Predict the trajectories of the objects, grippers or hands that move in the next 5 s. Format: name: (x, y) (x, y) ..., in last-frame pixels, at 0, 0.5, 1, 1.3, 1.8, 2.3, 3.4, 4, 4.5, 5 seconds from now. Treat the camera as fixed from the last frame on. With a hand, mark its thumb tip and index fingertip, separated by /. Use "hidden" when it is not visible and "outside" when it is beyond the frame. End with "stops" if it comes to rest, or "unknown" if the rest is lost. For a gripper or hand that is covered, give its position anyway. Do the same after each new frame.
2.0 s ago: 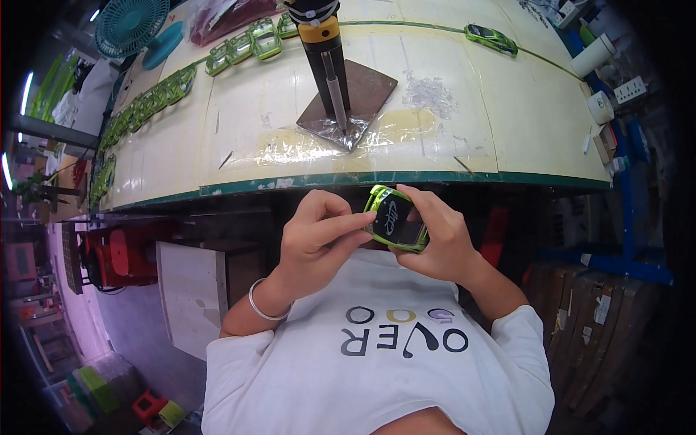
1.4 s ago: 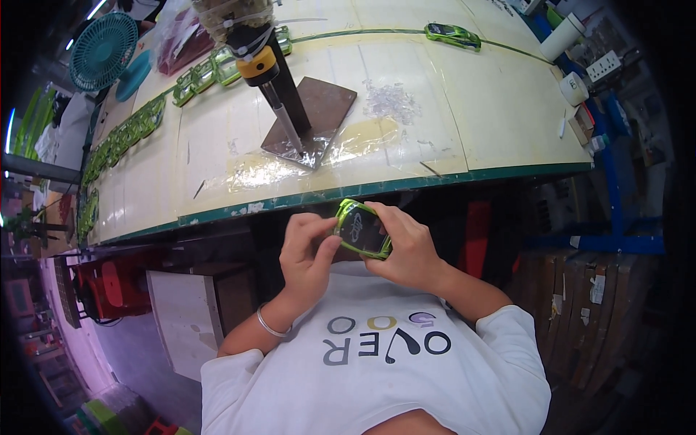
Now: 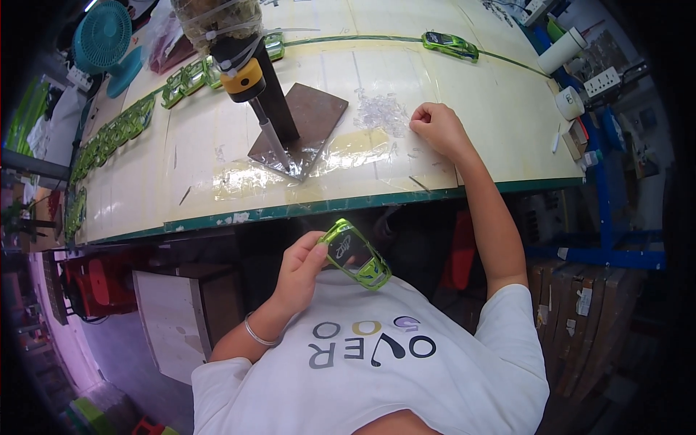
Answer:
green toy car body shell: (355, 254) (354, 255) (351, 255) (345, 259) (344, 259) (322, 294) (313, 296) (325, 266) (307, 215) (310, 212)
left hand: (322, 244)/(338, 239) (333, 241)/(348, 237) (338, 247)/(347, 239) (337, 254)/(345, 241) (346, 257)/(351, 241) (345, 240)/(352, 233) (332, 260)/(319, 222) (345, 285)/(325, 205) (311, 235)/(300, 165) (314, 230)/(300, 161)
right hand: (416, 123)/(418, 121) (442, 147)/(431, 141) (384, 224)/(377, 214) (372, 236)/(367, 226) (377, 236)/(373, 225) (356, 271)/(369, 215) (349, 272)/(343, 233) (374, 213)/(331, 219) (346, 171)/(295, 184) (350, 164)/(297, 178)

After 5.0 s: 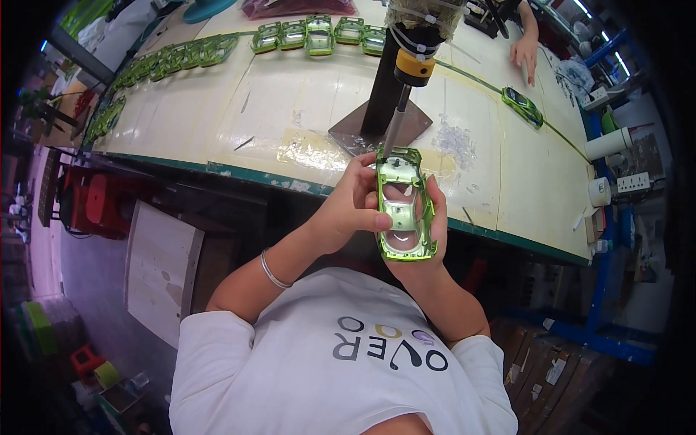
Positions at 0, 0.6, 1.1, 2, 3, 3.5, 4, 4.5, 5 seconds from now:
green toy car body shell: (405, 204) (408, 208) (406, 202) (416, 193) (404, 227) (520, 145) (519, 87) stops
green toy car body shell: (223, 49) (223, 49) (223, 49) (223, 49) (223, 49) (224, 49) (219, 79) (356, 249) (423, 282)
left hand: (392, 223)/(381, 156) (400, 228)/(388, 159) (390, 243)/(371, 162) (383, 281)/(359, 163) (333, 211)/(330, 170) (231, 64)/(224, 61) (210, 98)/(217, 102) (309, 238)/(303, 237) (284, 115)/(285, 110)
right hand: (433, 177)/(383, 170) (442, 183)/(391, 177) (430, 174)/(392, 168) (432, 161)/(382, 163) (429, 201)/(389, 208) (519, 151)/(530, 136) (490, 206)/(478, 187) (357, 260)/(348, 224) (418, 292)/(420, 260)

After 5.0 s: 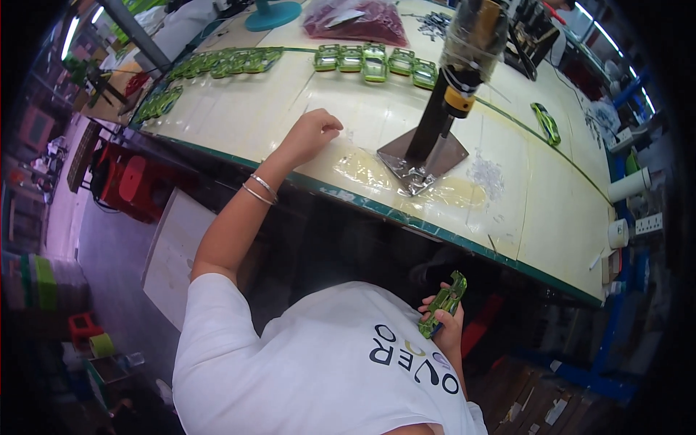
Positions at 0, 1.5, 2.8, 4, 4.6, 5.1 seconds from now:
green toy car body shell: (444, 303) (445, 285) (443, 266) (431, 270) (424, 273) (419, 275)
left hand: (336, 132)/(337, 128) (349, 132)/(351, 131) (399, 279)/(419, 256) (396, 249)/(408, 256) (393, 252)/(404, 261) (392, 253)/(403, 261)
right hand: (438, 312)/(442, 284) (423, 305)/(440, 264) (415, 293)/(436, 250) (503, 184)/(502, 180) (500, 165)/(499, 162) (505, 169)/(503, 169)

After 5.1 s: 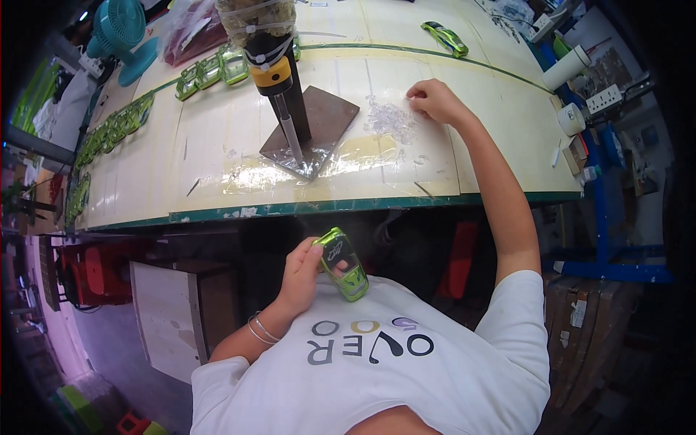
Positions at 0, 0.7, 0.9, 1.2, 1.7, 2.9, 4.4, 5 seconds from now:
green toy car body shell: (343, 264) (358, 255) (359, 255) (360, 257) (356, 261) (334, 261) (342, 209) (342, 201)
left hand: (318, 245)/(335, 246) (341, 245)/(357, 246) (343, 252)/(355, 245) (347, 259)/(357, 249) (348, 266)/(356, 251) (326, 257)/(323, 207) (326, 228)/(315, 164) (329, 254)/(293, 175)
right hand: (413, 103)/(412, 102) (408, 201)/(399, 194) (386, 235)/(380, 223) (383, 246)/(379, 233) (376, 251)/(373, 236) (334, 274)/(340, 207) (368, 170)/(308, 183) (356, 160)/(315, 180)

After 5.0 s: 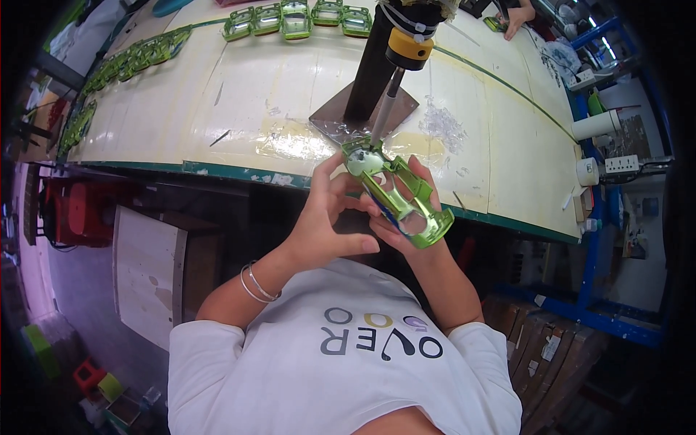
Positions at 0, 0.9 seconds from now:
green toy car body shell: (397, 194) (410, 187)
left hand: (378, 245)/(347, 153) (386, 275)/(350, 153)

